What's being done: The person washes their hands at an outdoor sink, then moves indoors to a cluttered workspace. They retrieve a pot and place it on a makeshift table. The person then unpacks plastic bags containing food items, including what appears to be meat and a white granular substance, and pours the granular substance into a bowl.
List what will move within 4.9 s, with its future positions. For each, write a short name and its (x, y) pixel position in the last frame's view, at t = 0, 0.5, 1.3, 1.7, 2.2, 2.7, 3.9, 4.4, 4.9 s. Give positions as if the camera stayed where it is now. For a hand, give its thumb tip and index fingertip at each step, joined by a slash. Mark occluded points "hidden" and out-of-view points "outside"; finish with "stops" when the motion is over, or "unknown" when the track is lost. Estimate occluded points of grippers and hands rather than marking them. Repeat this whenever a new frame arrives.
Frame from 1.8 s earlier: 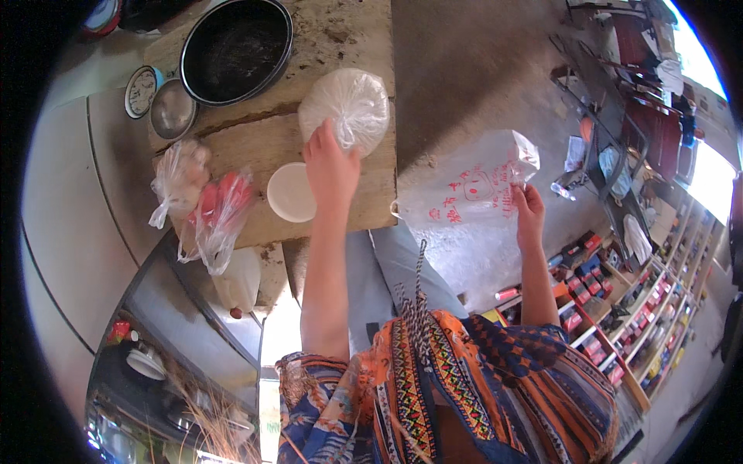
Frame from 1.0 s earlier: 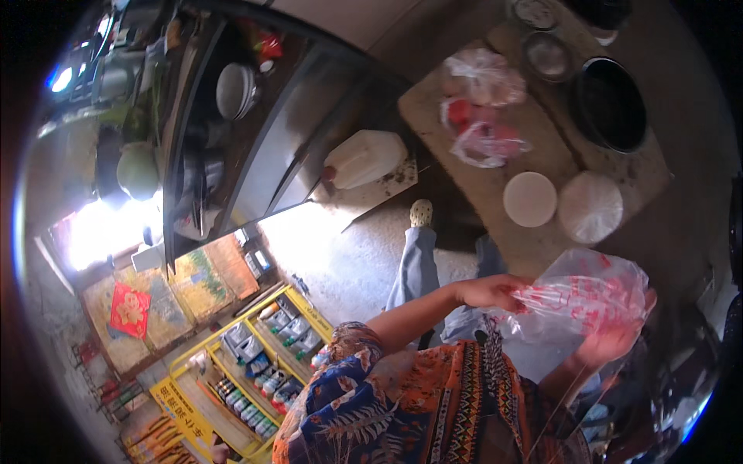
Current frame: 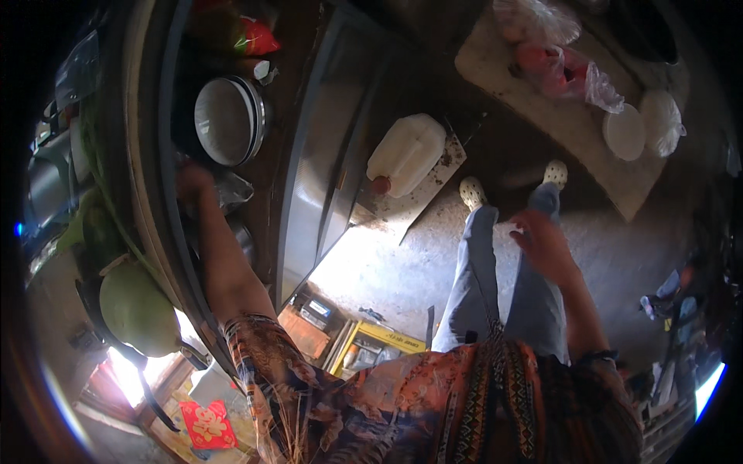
plastic bag of rice: (661, 122) (661, 122) (669, 108) (675, 109) (675, 108) (684, 115) (694, 132) (700, 114) (698, 111)
left hand: (192, 162)/(184, 169) (215, 156)/(199, 157) (672, 164)/(670, 153) unknown
right hand: (515, 234)/(517, 221) (588, 214)/(590, 201) (717, 127)/(719, 127) (718, 130)/(719, 130) unknown

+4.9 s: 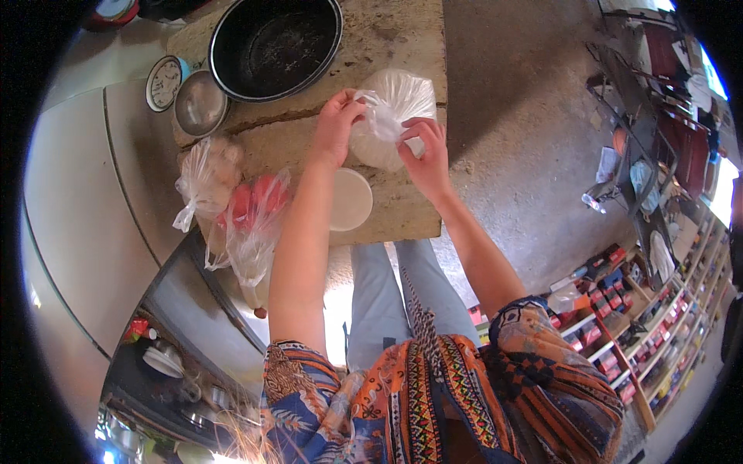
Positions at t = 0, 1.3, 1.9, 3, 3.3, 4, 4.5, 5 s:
plastic bag of rice: (391, 118) (361, 140) (374, 159) (397, 88) stops
plain clear plastic bag: hidden hidden hidden hidden (134, 328) (220, 351) (267, 337) (278, 354)
left hand: (362, 104)/(366, 96) (366, 169)/(351, 164) (365, 204)/(355, 196) (123, 324)/(124, 318) (128, 343)/(125, 339) (233, 376)/(228, 369) (266, 344)/(265, 331) (259, 330)/(257, 315)
right hand: (403, 143)/(407, 138) (402, 107)/(384, 87) (419, 110)/(412, 104) (207, 371)/(202, 371) (204, 366)/(200, 366) (213, 343)/(211, 340) (269, 383)/(263, 374) (293, 390)/(276, 386)

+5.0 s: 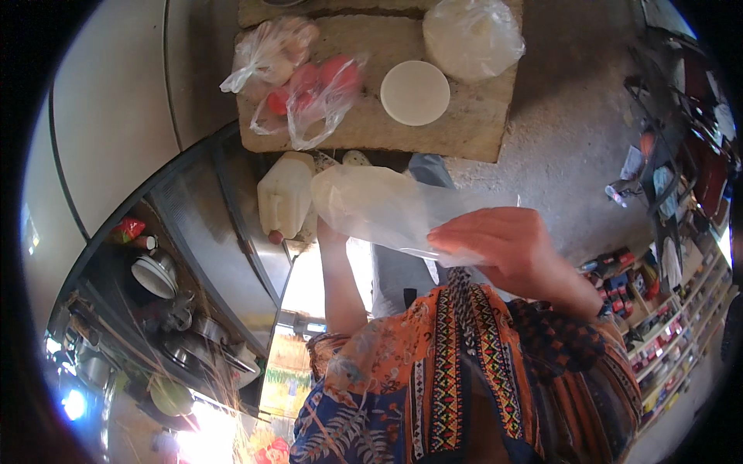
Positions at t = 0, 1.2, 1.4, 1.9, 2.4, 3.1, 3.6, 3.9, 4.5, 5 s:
plastic bag of rice: (471, 37) (471, 37) (471, 37) (471, 37) (471, 37) (471, 37) (471, 37) (471, 37) (471, 37) (627, 21)
plain clear plastic bag: (401, 213) (506, 209) (481, 196) (469, 213) (449, 230) (617, 42) hidden hidden outside outside
left hand: (343, 194)/(341, 176) (392, 216)/(397, 199) (355, 210)/(362, 198) (343, 231)/(347, 229) (404, 245)/(385, 202) (605, 46)/(608, 48) unknown
right hand: (471, 252)/(446, 238) (580, 241)/(573, 234) (582, 212)/(577, 207) (554, 237)/(547, 231) (532, 293)/(517, 280) unknown

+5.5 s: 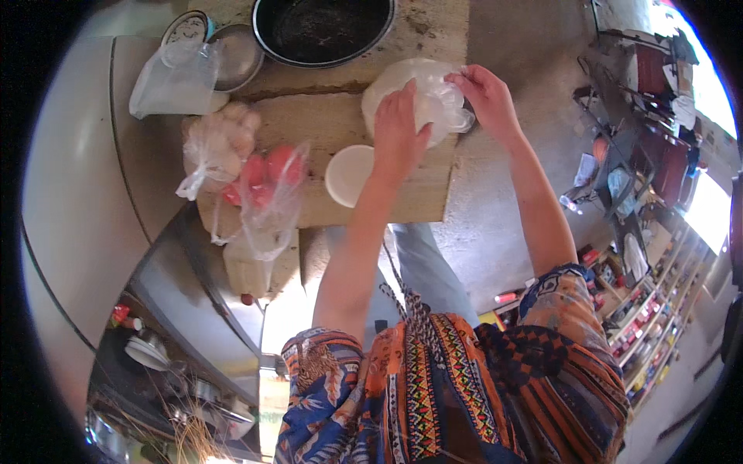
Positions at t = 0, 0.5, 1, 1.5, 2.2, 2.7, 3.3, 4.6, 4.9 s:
plastic bag of rice: (416, 101) (349, 151) (331, 176) (320, 223) (353, 225) (377, 200) (377, 204) (354, 245) (378, 232)
left hand: (429, 125)/(421, 99) (336, 207)/(337, 191) (337, 225)/(334, 217) (372, 259)/(370, 252) (399, 267)/(401, 266) (385, 231)/(381, 216) (371, 222)/(360, 210) (359, 290)/(355, 284) (365, 289)/(366, 288)
right hand: (454, 83)/(452, 84) (385, 111)/(350, 104) (348, 177)/(344, 169) (388, 246)/(378, 197) (401, 251)/(374, 209) (417, 229)/(405, 196) (408, 252)/(388, 208) (372, 280)/(357, 238) (372, 263)/(368, 242)

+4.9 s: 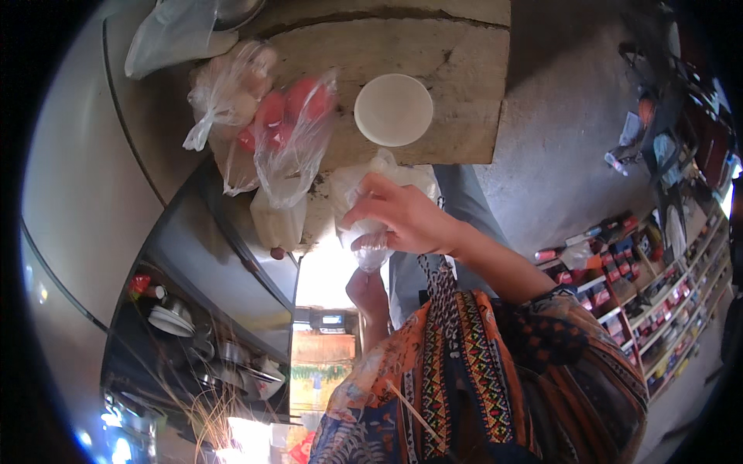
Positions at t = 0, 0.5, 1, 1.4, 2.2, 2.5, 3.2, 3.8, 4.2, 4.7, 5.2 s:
plastic bag of rice: (377, 200) (398, 177) (419, 167) (415, 168) (407, 179) (406, 179) (411, 172) (410, 173) (410, 174) (415, 173) (408, 185)
left hand: (373, 263)/(374, 261) (377, 255)/(379, 248) (387, 255)/(384, 242) (385, 258)/(381, 242) (380, 267)/(378, 255) (382, 266)/(378, 256) (382, 266)/(380, 259) (381, 270)/(377, 261) (381, 271)/(376, 261) (382, 272)/(378, 260) (393, 277)/(392, 274)
right hand: (364, 247)/(354, 224) (386, 223)/(376, 199) (402, 184)/(400, 166) (399, 180)/(400, 165) (387, 187)/(386, 171) (386, 187)/(385, 170) (387, 171)/(388, 154) (385, 169)/(387, 152) (386, 169)/(387, 154) (388, 170)/(389, 154) (383, 194)/(383, 181)

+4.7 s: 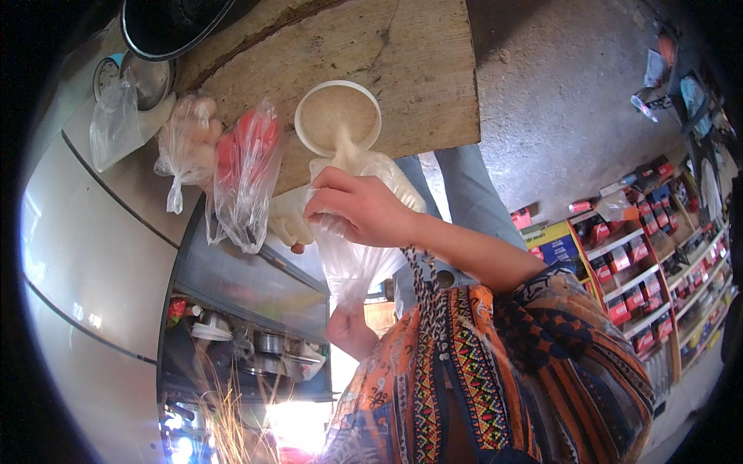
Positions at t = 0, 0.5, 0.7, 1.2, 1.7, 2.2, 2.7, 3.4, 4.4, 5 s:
plastic bag of rice: (363, 209) (364, 217) (365, 219) (365, 226) (350, 251) (310, 258) (297, 141) (281, 169) (254, 125) (266, 96)
small white bowl: (338, 118) (338, 118) (338, 118) (338, 118) (338, 118) (338, 118) (338, 118) (342, 129) (165, 71) (162, 51)
left hand: (354, 299)/(350, 288) (372, 296)/(372, 293) (375, 300)/(377, 304) (385, 297)/(387, 295) (378, 297)/(380, 294) (370, 281)/(365, 270) (344, 173)/(331, 159) (327, 194)/(312, 179) (125, 164)/(115, 144) (109, 117)/(89, 128)
right hand: (324, 225)/(317, 215) (329, 245)/(322, 237) (330, 255)/(324, 247) (342, 279)/(333, 275) (352, 326)/(340, 323) (303, 339)/(293, 343) (312, 173)/(298, 174) (319, 173)/(307, 172) (308, 164)/(291, 163) (318, 151)/(301, 150)

